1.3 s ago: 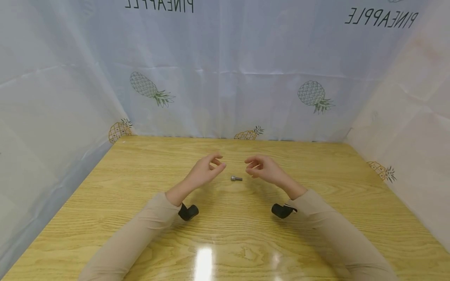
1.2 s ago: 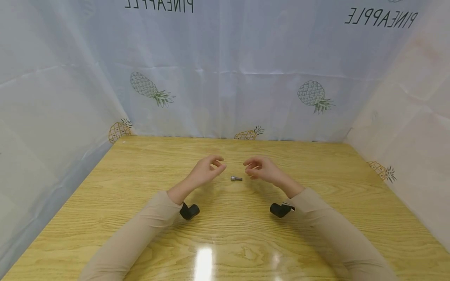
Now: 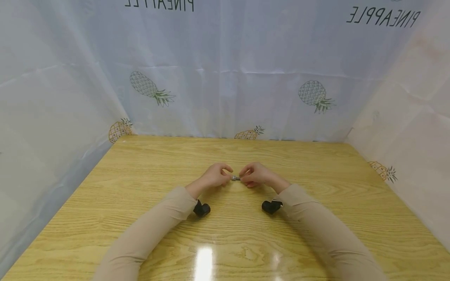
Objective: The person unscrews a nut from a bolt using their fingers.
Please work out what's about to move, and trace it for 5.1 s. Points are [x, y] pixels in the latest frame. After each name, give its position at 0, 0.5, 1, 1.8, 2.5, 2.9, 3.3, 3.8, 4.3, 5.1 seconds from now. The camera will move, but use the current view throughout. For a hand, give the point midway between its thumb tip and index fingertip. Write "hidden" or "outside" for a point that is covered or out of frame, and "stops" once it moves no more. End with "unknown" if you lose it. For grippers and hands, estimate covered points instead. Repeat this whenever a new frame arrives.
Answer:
silver metal bolt: [236, 179] [236, 178] [236, 179] [237, 172] [237, 170] [238, 169] [237, 167] [235, 167] [238, 167] [234, 166]
small silver hex nut: [235, 179] [235, 178] [234, 179] [235, 172] [236, 170] stops
left hand: [233, 176] [233, 179] [233, 181] [233, 174] [234, 170] stops
right hand: [240, 179] [240, 181] [240, 182] [241, 175] [242, 172] [243, 171] [240, 168] [236, 169] [237, 169] [235, 166]

